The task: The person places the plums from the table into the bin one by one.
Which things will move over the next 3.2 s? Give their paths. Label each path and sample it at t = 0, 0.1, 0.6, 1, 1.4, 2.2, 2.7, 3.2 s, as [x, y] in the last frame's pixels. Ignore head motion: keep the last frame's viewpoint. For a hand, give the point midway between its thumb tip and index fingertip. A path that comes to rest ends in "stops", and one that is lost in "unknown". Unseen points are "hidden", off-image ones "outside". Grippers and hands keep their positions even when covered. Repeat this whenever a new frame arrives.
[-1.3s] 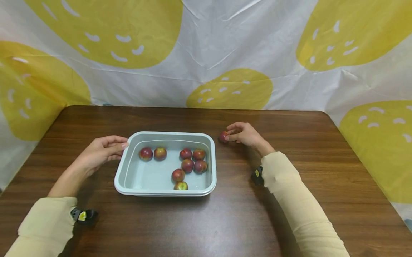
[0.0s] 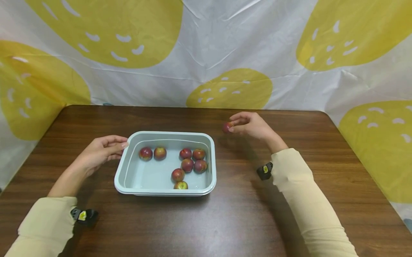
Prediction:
dark red plum: [228, 128] [229, 127] [227, 120] [221, 118] [211, 120] [185, 137] [147, 185] [147, 185]
right hand: [230, 125] [231, 124] [230, 118] [225, 116] [215, 118] [191, 133] [194, 134] [205, 129]

